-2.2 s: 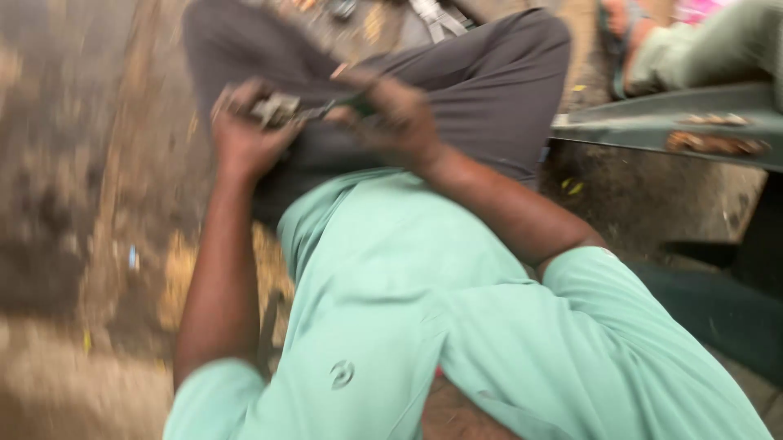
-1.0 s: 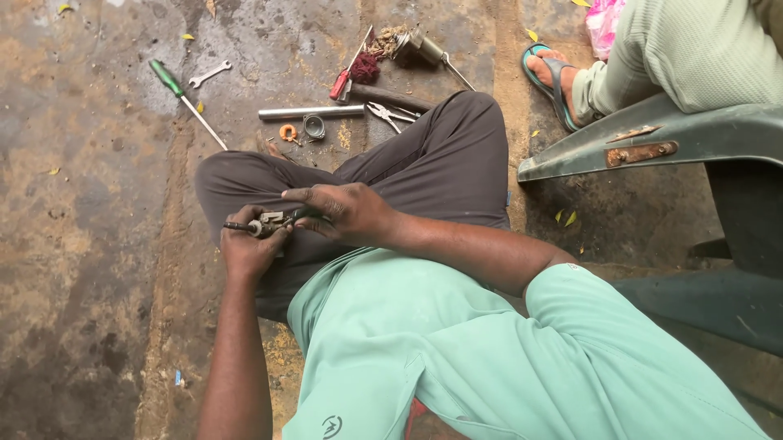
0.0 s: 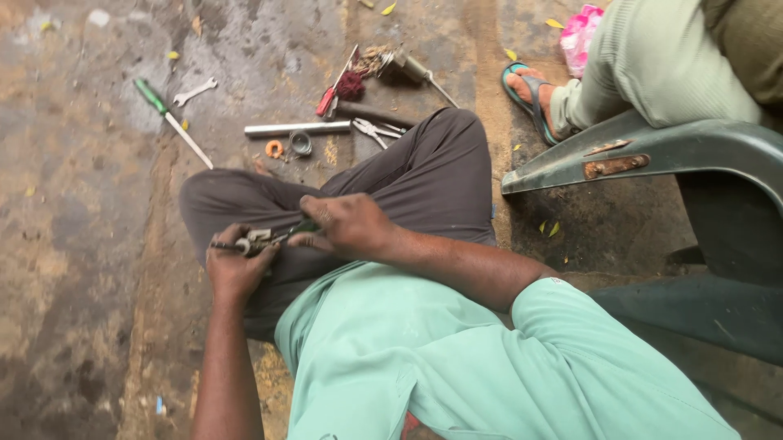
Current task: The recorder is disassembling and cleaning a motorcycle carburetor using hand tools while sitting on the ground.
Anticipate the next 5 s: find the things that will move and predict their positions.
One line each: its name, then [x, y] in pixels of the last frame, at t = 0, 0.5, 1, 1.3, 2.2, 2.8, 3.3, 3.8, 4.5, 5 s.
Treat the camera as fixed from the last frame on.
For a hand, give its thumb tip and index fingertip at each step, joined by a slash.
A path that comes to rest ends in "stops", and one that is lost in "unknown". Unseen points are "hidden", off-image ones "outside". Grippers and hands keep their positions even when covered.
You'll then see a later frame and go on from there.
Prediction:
metal carburetor body: [253, 242] [256, 230] [258, 235] [252, 233] hidden hidden [278, 234] [273, 233] [271, 230] [244, 226]
screwdriver with dark green handle: [300, 227] [311, 220] [309, 222] [304, 216] [290, 227] [315, 223] [294, 224] [307, 225] [286, 225] [266, 222]
right hand: [295, 243]/[304, 209] [309, 237]/[315, 201] [309, 240]/[313, 202] [303, 237]/[308, 196] [309, 233]/[293, 222] [315, 221]/[304, 223] [312, 228]/[296, 217] [308, 223]/[304, 220] [300, 230]/[287, 221] [295, 222]/[265, 217]

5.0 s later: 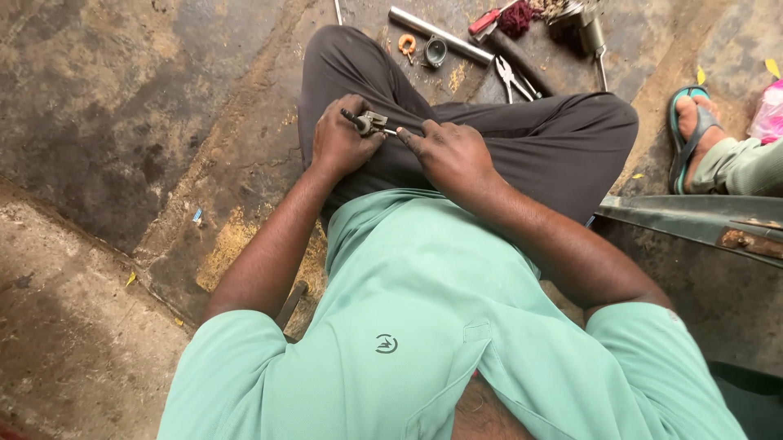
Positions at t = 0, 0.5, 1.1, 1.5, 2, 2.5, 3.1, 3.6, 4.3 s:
metal carburetor body: [369, 123] [327, 114] [353, 107] [353, 106] [348, 107] [373, 120] [372, 118] [369, 100] [368, 86]
screwdriver with dark green handle: [399, 134] [411, 150] [420, 148] [425, 143] [411, 135] [412, 134] [405, 135] [405, 132] [422, 110]
left hand: [380, 136]/[366, 118] [336, 109]/[301, 96] [361, 124]/[333, 99] [351, 111]/[342, 110] [342, 105]/[349, 109] [366, 101]/[372, 111] [362, 98]/[369, 111] [366, 82]/[360, 96] [365, 68]/[372, 90]
right hand: [426, 149]/[400, 128] [413, 164]/[409, 137] [419, 167]/[418, 141] [425, 162]/[421, 133] [421, 160]/[424, 136] [428, 146]/[439, 132] [418, 152]/[425, 145] [415, 146]/[419, 134] [429, 117]/[453, 108]

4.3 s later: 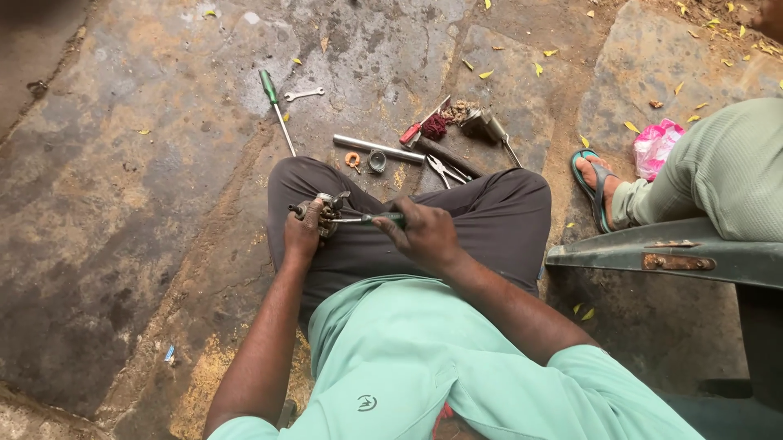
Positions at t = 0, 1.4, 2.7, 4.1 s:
metal carburetor body: [323, 213] [329, 213] [334, 212] [360, 220]
screwdriver with dark green handle: [368, 219] [372, 222] [381, 241] [390, 238]
left hand: [319, 200]/[327, 215] [325, 200]/[327, 211] [340, 208]/[326, 213] [352, 213]/[342, 224]
right hand: [375, 223]/[391, 214] [380, 232]/[398, 218] [380, 239]/[384, 244] [386, 244]/[388, 234]

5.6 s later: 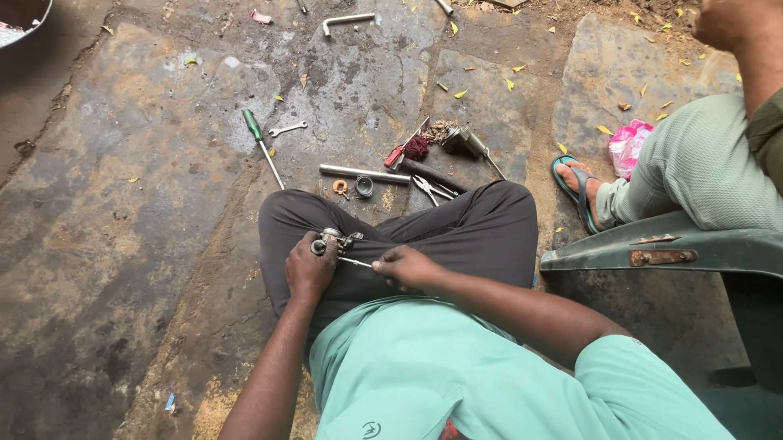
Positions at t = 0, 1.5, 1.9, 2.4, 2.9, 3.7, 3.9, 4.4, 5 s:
right hand: [373, 267]/[381, 276] [376, 265]/[381, 277] [373, 269]/[371, 274] [368, 270]/[368, 273] [368, 272]/[369, 267] [367, 270]/[366, 261] [369, 267]/[369, 258] [373, 269]/[373, 259] [367, 270]/[366, 261]

